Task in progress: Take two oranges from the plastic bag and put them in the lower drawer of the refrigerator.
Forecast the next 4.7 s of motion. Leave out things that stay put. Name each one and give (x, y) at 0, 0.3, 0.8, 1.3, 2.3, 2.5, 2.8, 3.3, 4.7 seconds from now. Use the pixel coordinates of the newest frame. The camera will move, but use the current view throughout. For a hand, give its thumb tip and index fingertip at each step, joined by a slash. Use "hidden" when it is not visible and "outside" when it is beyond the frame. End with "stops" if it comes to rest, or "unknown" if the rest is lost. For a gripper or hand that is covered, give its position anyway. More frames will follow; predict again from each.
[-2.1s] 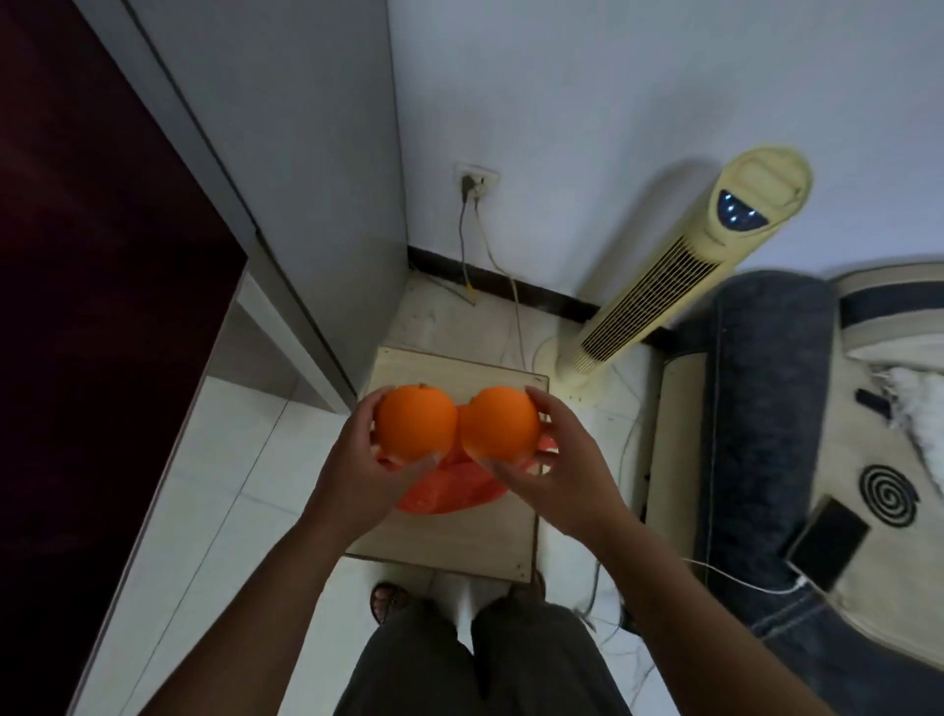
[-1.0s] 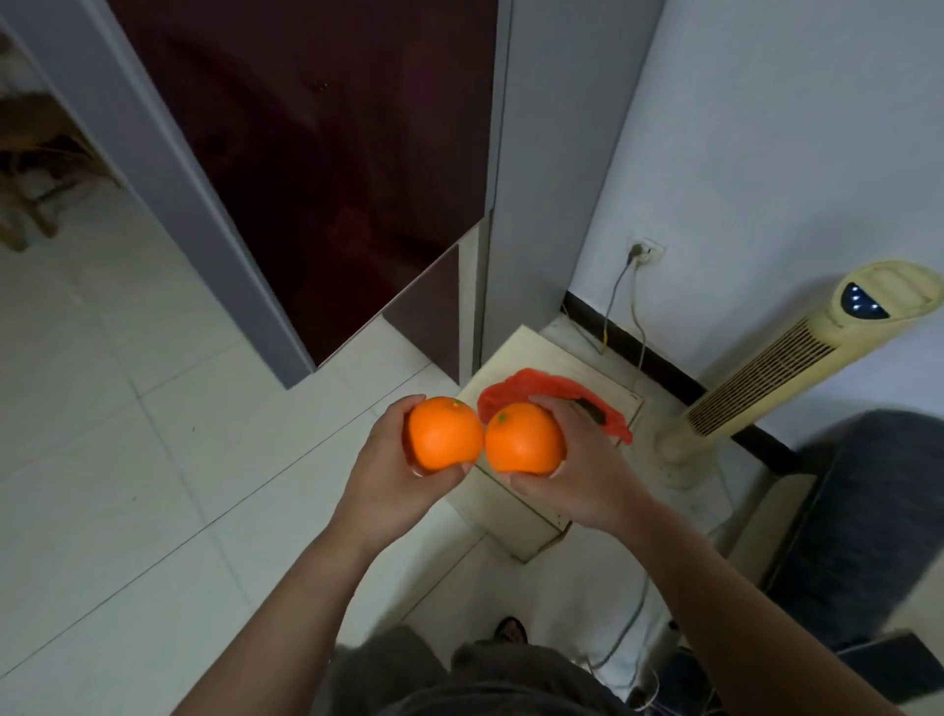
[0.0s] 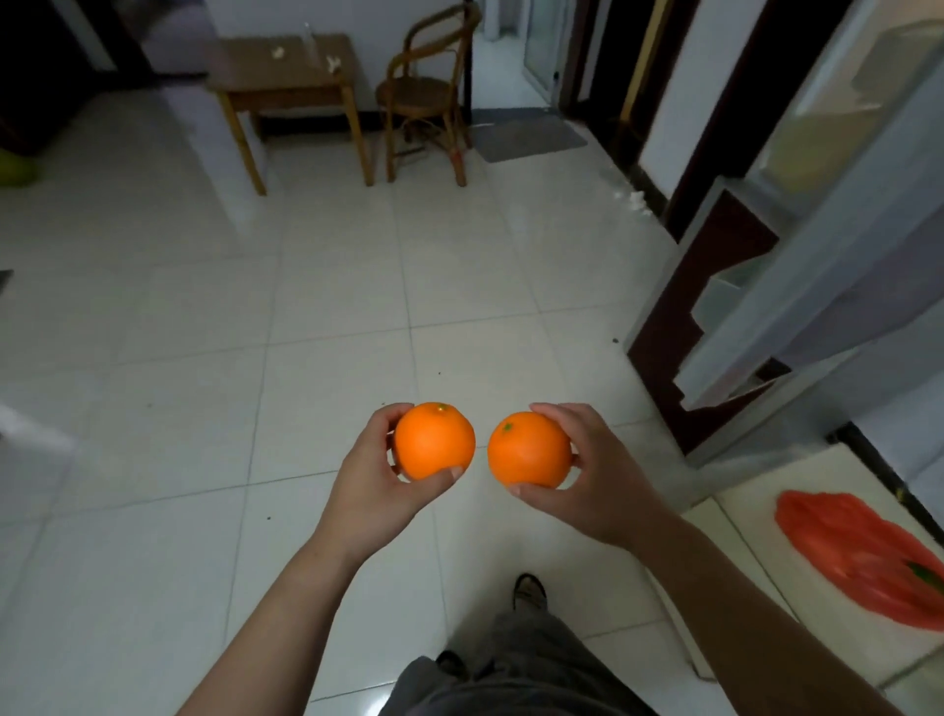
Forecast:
orange: (434, 441) (361, 385) (461, 193) (556, 146) (789, 69) (842, 64) (865, 88) (866, 125) (835, 159)
orange: (529, 452) (453, 403) (508, 232) (592, 173) (836, 103) (889, 104) (916, 122) (902, 146) (858, 173)
left hand: (458, 472)/(419, 405) (387, 414)/(344, 362) (476, 221)/(451, 193) (560, 169)/(549, 141) (779, 93)/(798, 69) (834, 88)/(846, 65) (851, 111)/(871, 89) (846, 148)/(875, 135) (821, 173)/(833, 176)
right hand: (512, 492)/(530, 402) (444, 437)/(449, 363) (499, 250)/(509, 204) (574, 183)/(602, 157) (808, 113)/(860, 97) (860, 110)/(929, 97) (885, 130)/(943, 117) (880, 142)/(933, 151) (852, 175)/(863, 168)

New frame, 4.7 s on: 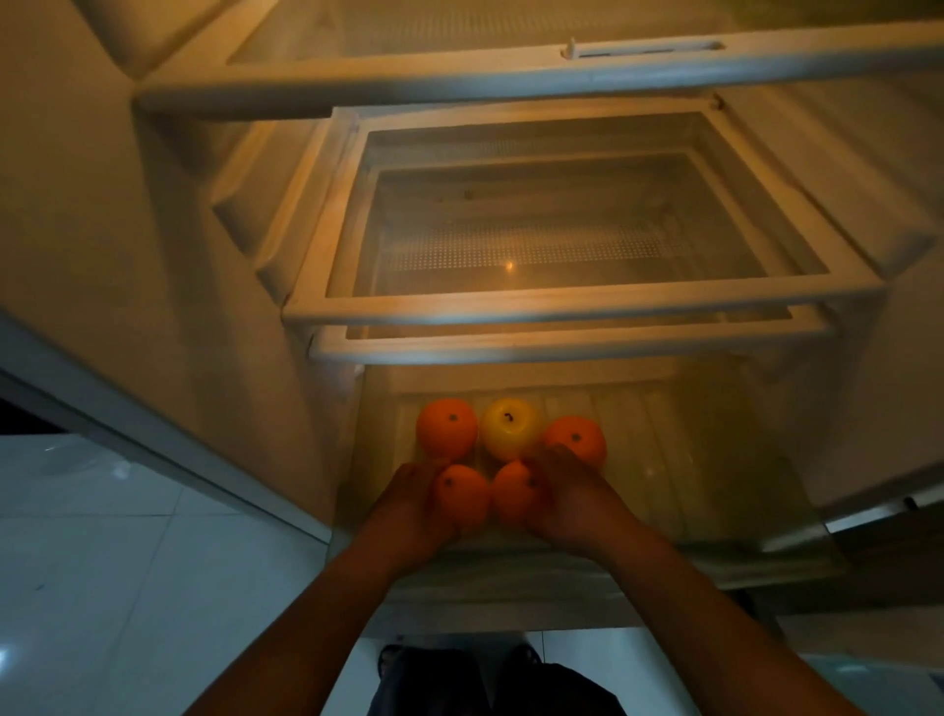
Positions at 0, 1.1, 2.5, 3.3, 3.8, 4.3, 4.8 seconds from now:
orange: (460, 496) (456, 397) stops
orange: (521, 492) (516, 395) stops
translucent refrigerator drawer: (575, 480) (575, 480) (561, 455) (547, 409) (547, 413) (543, 390) (541, 388)
left hand: (469, 522)/(460, 473) (454, 565)/(454, 529) (469, 556)/(476, 534) (477, 487)/(477, 462) (448, 552)/(474, 464) (448, 528)/(475, 423) (446, 521)/(478, 418)
right hand: (516, 497)/(511, 474) (540, 543)/(555, 486) (591, 550)/(595, 525) (578, 477)/(579, 460) (596, 521)/(607, 450) (578, 498)/(601, 416) (575, 487)/(595, 402)

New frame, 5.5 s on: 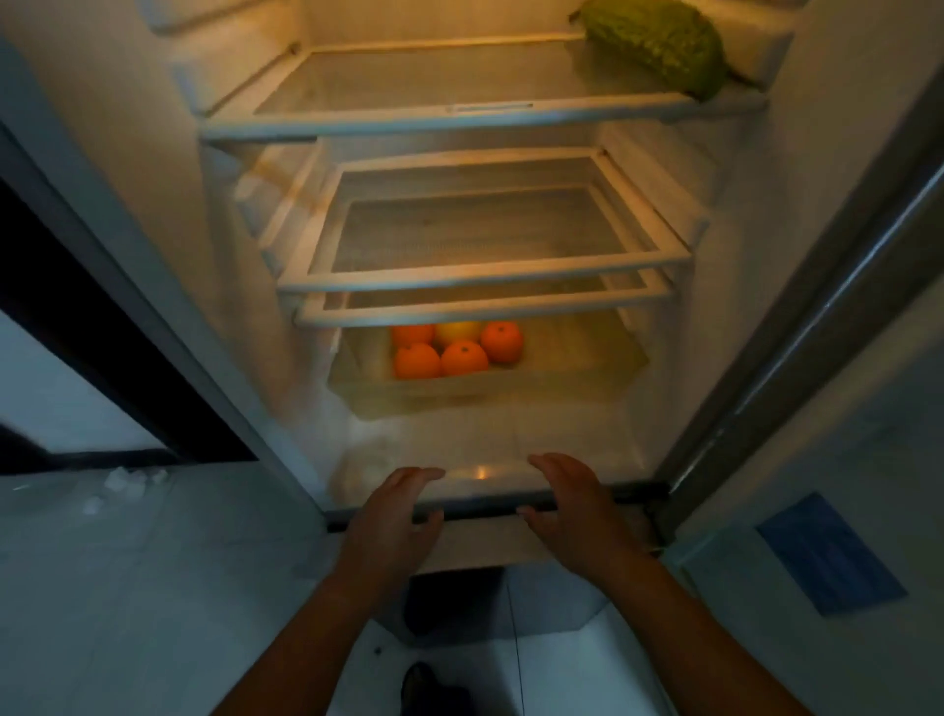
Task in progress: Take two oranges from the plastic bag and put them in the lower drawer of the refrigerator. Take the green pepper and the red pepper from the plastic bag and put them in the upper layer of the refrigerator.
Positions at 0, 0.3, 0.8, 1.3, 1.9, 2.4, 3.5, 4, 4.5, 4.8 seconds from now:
left hand: (439, 505)/(445, 465) (447, 567)/(456, 516) outside outside unknown
right hand: (518, 498)/(528, 446) (533, 582)/(548, 515) outside outside unknown

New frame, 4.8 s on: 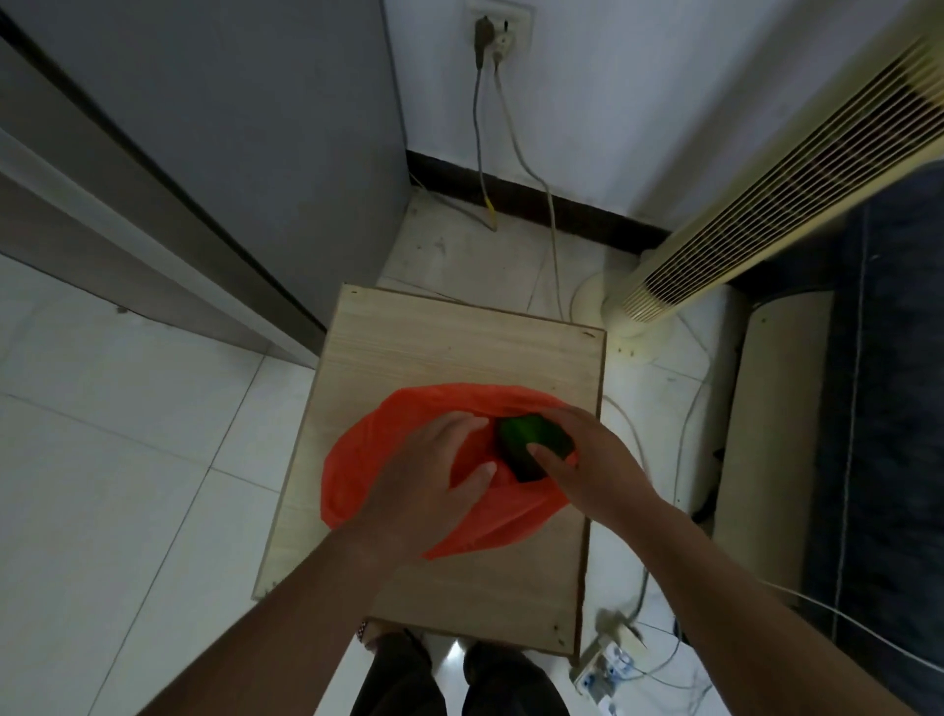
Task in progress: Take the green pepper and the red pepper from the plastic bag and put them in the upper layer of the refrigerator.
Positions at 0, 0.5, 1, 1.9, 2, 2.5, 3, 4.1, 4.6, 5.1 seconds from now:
green bell pepper: (531, 444) (525, 458) (521, 462) (505, 465) (488, 471) (347, 484) (348, 499) (291, 536) (196, 548) (269, 531)
red bell pepper: hidden (467, 508) (467, 508) (467, 508) (467, 508) (467, 508) (467, 508) (440, 579) (382, 672) (379, 603)
red plastic bag: (450, 469) (450, 469) (450, 469) (450, 469) (450, 469) (455, 494) (451, 513) outside outside (304, 641)
left hand: (493, 456)/(489, 407) (460, 479)/(457, 435) (441, 510)/(434, 465) (502, 517)/(500, 407) (490, 529)/(480, 417) (381, 543)/(330, 455) (384, 550)/(343, 472) (326, 671)/(274, 489) (196, 689)/(163, 501) (290, 591)/(256, 512)
right hand: (526, 445)/(528, 406) (507, 478)/(539, 414) (514, 489)/(539, 425) (501, 491)/(524, 403) (482, 494)/(506, 400) (489, 493)/(504, 436) (467, 530)/(475, 457) (422, 680)/(469, 504) outside/(423, 557) (361, 664)/(398, 526)

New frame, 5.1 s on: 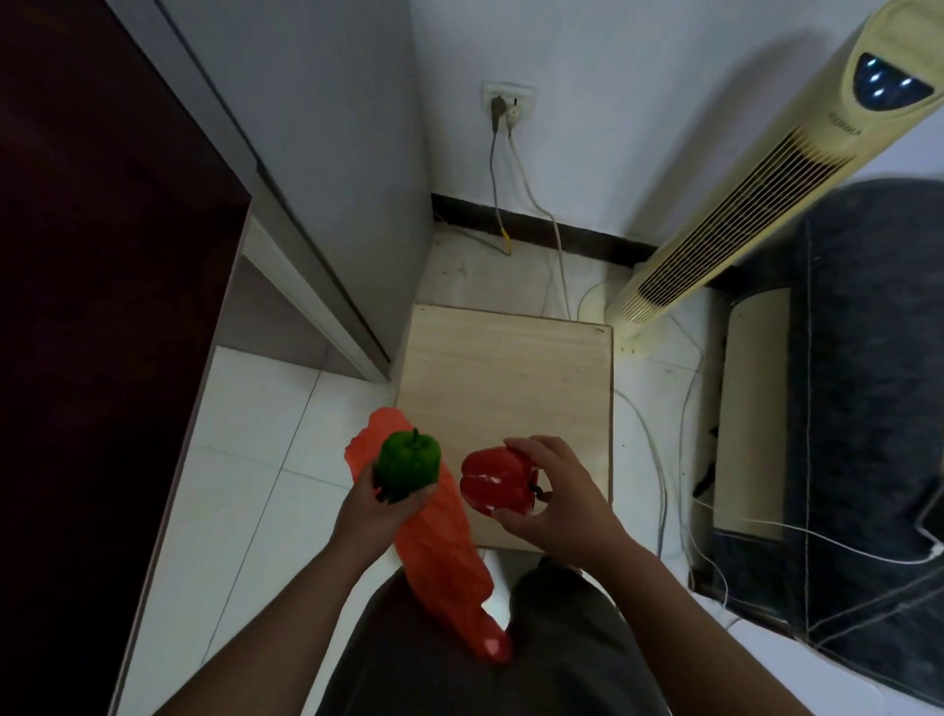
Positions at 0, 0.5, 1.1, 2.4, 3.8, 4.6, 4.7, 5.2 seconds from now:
green bell pepper: (407, 464) (477, 422) (579, 420) (434, 435) (429, 468) (461, 457) (461, 461) (454, 485)
red bell pepper: (499, 481) (561, 457) (646, 463) (576, 456) (536, 455) (524, 453) (517, 444) (486, 439)
red plastic bag: (431, 539) (456, 506) (525, 472) (515, 474) (484, 505) (502, 487) (500, 488) (496, 493)
left hand: (436, 488)/(397, 452) (503, 442)/(469, 409) (603, 447)/(574, 409) (466, 458)/(423, 424) (451, 493)/(422, 456) (484, 486)/(454, 448) (484, 491)/(455, 453) (482, 507)/(448, 476)
right hand: (494, 513)/(506, 437) (556, 485)/(569, 421) (640, 493)/(660, 432) (566, 478)/(578, 426) (529, 478)/(535, 425) (520, 474)/(522, 424) (513, 463)/(515, 414) (495, 462)/(476, 416)

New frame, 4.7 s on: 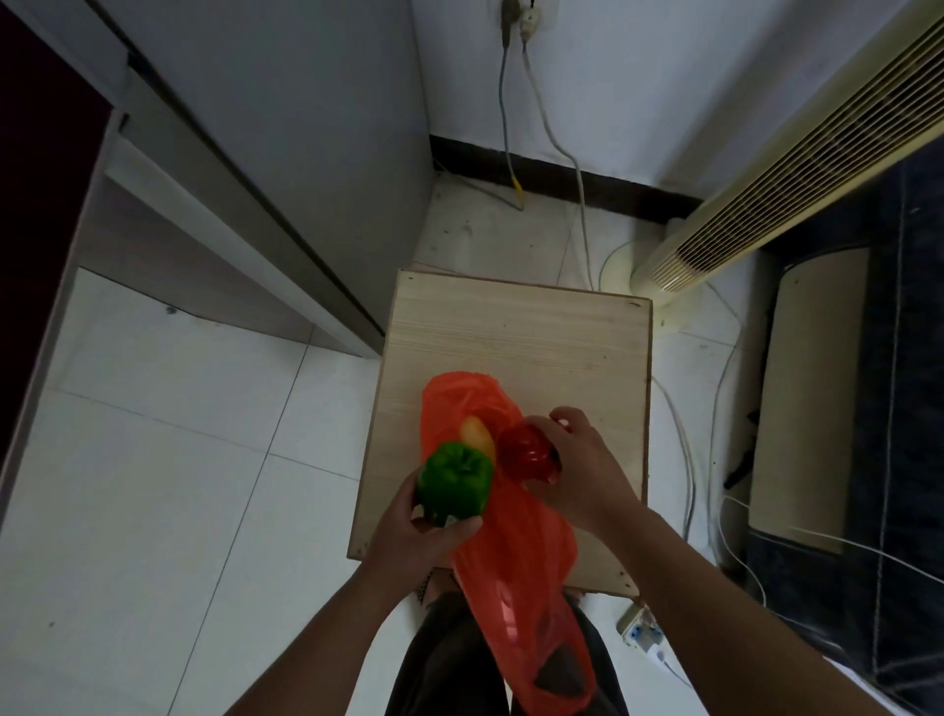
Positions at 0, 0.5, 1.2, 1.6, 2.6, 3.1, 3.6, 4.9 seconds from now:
green bell pepper: (454, 481) (445, 513) (376, 543) (420, 533) (554, 413) (522, 463) (488, 545) hidden
red bell pepper: (528, 453) (489, 447) (496, 455) (496, 487) (652, 423) (677, 444) (685, 488) hidden
red plastic bag: (504, 531) (499, 534) (447, 572) (457, 572) (564, 438) (523, 407) stops
left hand: (484, 528)/(448, 466) (481, 547)/(438, 498) (418, 565)/(361, 530) (464, 563)/(415, 512) (588, 454)/(546, 401) (569, 516)/(515, 444) (545, 595)/(483, 522) unknown
right hand: (522, 481)/(526, 416) (499, 480)/(476, 418) (503, 489)/(481, 421) (504, 524)/(482, 451) (643, 457)/(648, 388) (664, 481)/(671, 399) (668, 541)/(669, 426) unknown

